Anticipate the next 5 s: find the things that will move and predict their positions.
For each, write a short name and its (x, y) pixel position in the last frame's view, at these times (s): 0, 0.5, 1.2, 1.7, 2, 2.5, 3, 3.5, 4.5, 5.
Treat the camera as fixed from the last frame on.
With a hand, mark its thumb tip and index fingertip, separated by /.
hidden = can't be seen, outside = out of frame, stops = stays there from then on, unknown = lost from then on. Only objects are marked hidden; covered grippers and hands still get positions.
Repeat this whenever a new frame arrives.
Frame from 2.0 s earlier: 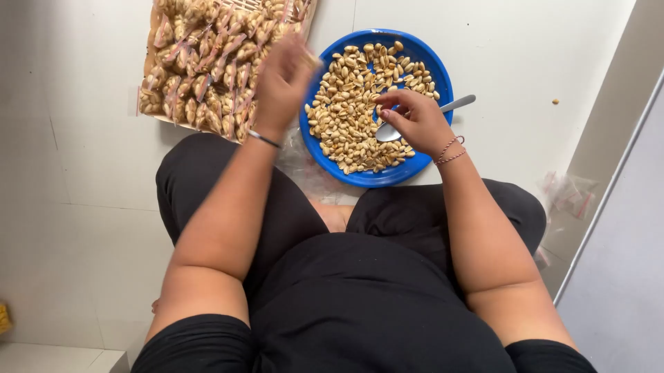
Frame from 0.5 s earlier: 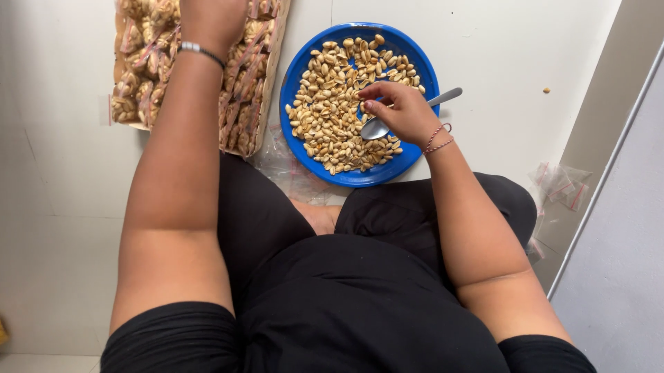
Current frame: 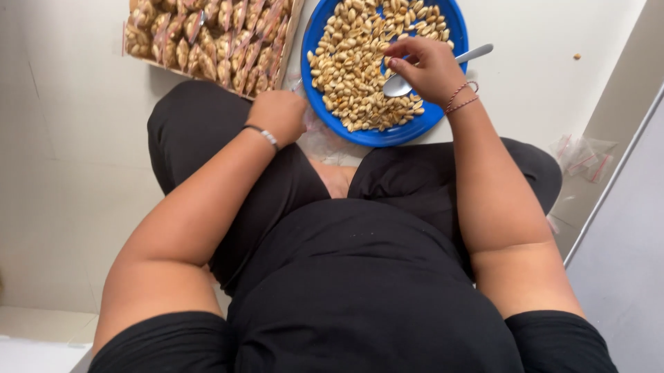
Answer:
small clear zip bag: hidden hidden (322, 130) (341, 117) (344, 107) (361, 82) (361, 87) (360, 86) (359, 85) (350, 75)
left hand: (300, 124)/(291, 116) (318, 138)/(315, 131) (316, 136)/(319, 131) (331, 112)/(328, 113) (329, 100)/(330, 100) (359, 84)/(349, 90) (354, 85)/(349, 91) (354, 79)/(343, 85) (366, 107)/(369, 77) (358, 93)/(358, 63)
right hand: (390, 64)/(387, 52) (396, 65)/(393, 56) (384, 86)/(382, 81) (362, 111)/(355, 102) (358, 103)/(353, 102) (369, 80)/(382, 80) (368, 83)/(370, 84) (374, 82)/(375, 83) (373, 97)/(359, 94) (482, 37)/(514, 11)

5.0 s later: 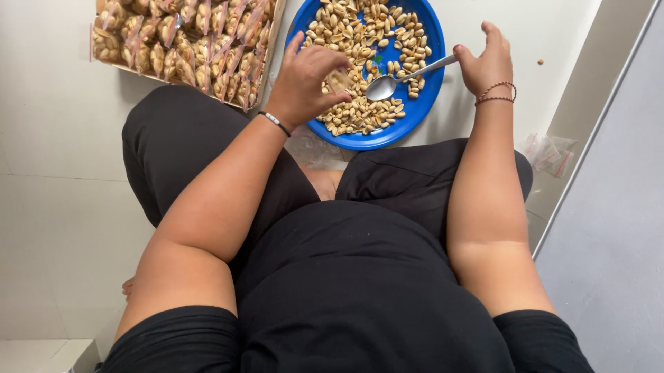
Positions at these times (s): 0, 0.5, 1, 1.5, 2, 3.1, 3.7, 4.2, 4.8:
metal spoon: (417, 73) (415, 69) (446, 68) (406, 74) (419, 58) (387, 76) (388, 85) (387, 94) (389, 88)
left hand: (346, 98)/(346, 69) (345, 86)/(338, 53) (344, 90)/(337, 55) (342, 90)/(336, 57) (342, 100)/(331, 72) (346, 108)/(349, 67) stops
right hand: (458, 47)/(486, 24) (444, 36)/(450, 41) (475, 25)/(464, 45) (431, 39)/(413, 62) (485, 20)/(448, 39) (400, 64)/(399, 65) (386, 86)/(399, 82) (383, 108)/(400, 100) (397, 86)/(401, 90)

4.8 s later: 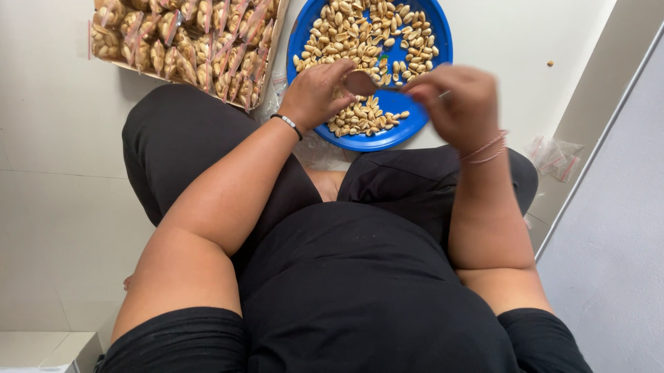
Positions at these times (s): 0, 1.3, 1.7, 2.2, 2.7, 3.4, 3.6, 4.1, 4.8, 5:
metal spoon: (397, 89) (427, 60) (414, 67) (403, 73) (417, 70) (452, 52) (429, 63) (422, 62) stops
small clear zip bag: (343, 86) (345, 83) (346, 84) (348, 84) (349, 84) (349, 81) (349, 80) (355, 84) stops
left hand: (349, 98)/(352, 67) (349, 99)/(351, 63) (348, 98)/(351, 68) (347, 95)/(350, 65) (347, 92)/(351, 69) (343, 92)/(363, 50) (338, 94)/(363, 49) (341, 99)/(372, 55) (362, 91)/(367, 80) (360, 88)/(368, 80)
right hand: (406, 87)/(409, 91) (506, 22)/(465, 41) (475, 36)/(443, 49) (450, 50)/(426, 61) (468, 49)/(443, 57) (524, 18)/(484, 40) (465, 47)/(462, 52) (381, 98)/(370, 79) (366, 90)/(369, 82) (368, 88)/(367, 83)

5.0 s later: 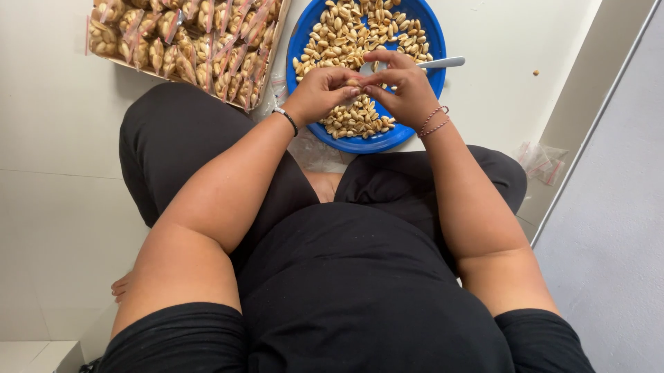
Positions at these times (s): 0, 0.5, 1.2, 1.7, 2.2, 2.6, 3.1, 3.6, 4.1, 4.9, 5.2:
left hand: (355, 91)/(363, 83) (356, 89)/(359, 80) (349, 83)/(354, 83) (351, 90)/(350, 78) (352, 88)/(355, 86) (351, 86)/(350, 87) (351, 89)/(352, 81) (348, 89)/(352, 83) (349, 86)/(353, 84) (341, 83)/(348, 80) (342, 82)/(345, 77)
right hand: (363, 90)/(362, 86) (364, 91)/(365, 87) (362, 96)/(367, 95) (357, 101)/(366, 89) (363, 97)/(369, 98) (365, 99)/(366, 99) (362, 95)/(365, 95) (361, 96)/(365, 93) (359, 90)/(364, 90) (365, 87)/(364, 81) (364, 89)/(367, 87)

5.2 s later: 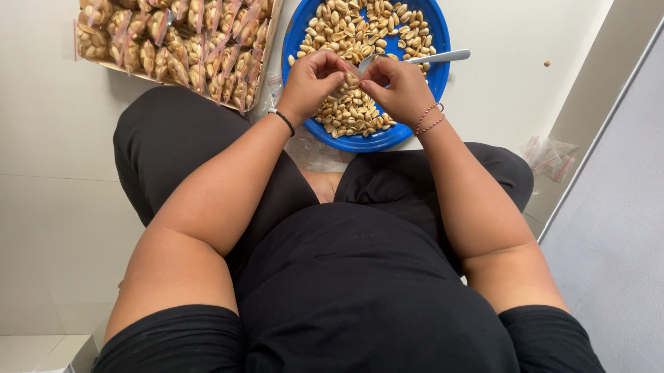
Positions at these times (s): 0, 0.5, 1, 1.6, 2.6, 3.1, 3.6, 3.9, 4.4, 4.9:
small clear zip bag: (350, 80) (351, 86) (352, 88) (350, 85) outside outside hidden hidden hidden hidden
small clear zip bag: hidden hidden hidden hidden hidden hidden hidden hidden (315, 134) (323, 108)
left hand: (341, 78)/(344, 73) (347, 82)/(350, 77) (351, 82)/(353, 78) (348, 74)/(352, 75) outside outside (260, 33)/(259, 26) (271, 80)/(262, 69) (279, 83)/(278, 74) (305, 114)/(306, 117)
right hand: (364, 85)/(367, 83) (359, 82)/(365, 81) (358, 79)/(366, 77) (360, 82)/(366, 80) (382, 59)/(378, 50) (377, 67)/(374, 60) (374, 68)/(369, 58) (328, 142)/(321, 131) (322, 130)/(316, 131) (340, 98)/(326, 98)

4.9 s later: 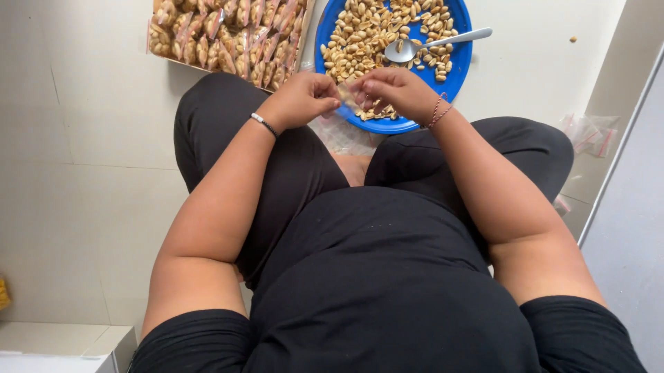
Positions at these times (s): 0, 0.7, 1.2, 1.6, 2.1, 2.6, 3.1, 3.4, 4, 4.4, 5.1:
metal spoon: (438, 42) (438, 42) (438, 42) (438, 42) (438, 42) (438, 42) (440, 48) (423, 40) (433, 25) (425, 37) (412, 47)
small clear zip bag: (351, 97) (364, 90) (360, 93) (365, 91) (362, 97) (359, 91) (353, 86) (347, 81) (344, 77) (344, 77) (349, 84)
left hand: (333, 105)/(334, 107) (363, 85)/(364, 90) (353, 84)/(353, 94) (366, 118)/(369, 76) (380, 126)/(374, 85) (371, 114)/(369, 78) (362, 102)/(363, 67) (361, 99)/(358, 59) (359, 93)/(354, 54) (356, 92)/(351, 59) (357, 92)/(348, 73)
right hand: (367, 86)/(354, 87) (370, 92)/(375, 93) (370, 90)/(368, 89) (380, 93)/(379, 94) (375, 96)/(372, 96) (370, 101)/(371, 100) (481, 33)/(496, 24) (465, 7)/(461, 9) (467, 6)/(445, 19) (473, 2)/(444, 22) (448, 13)/(428, 34)

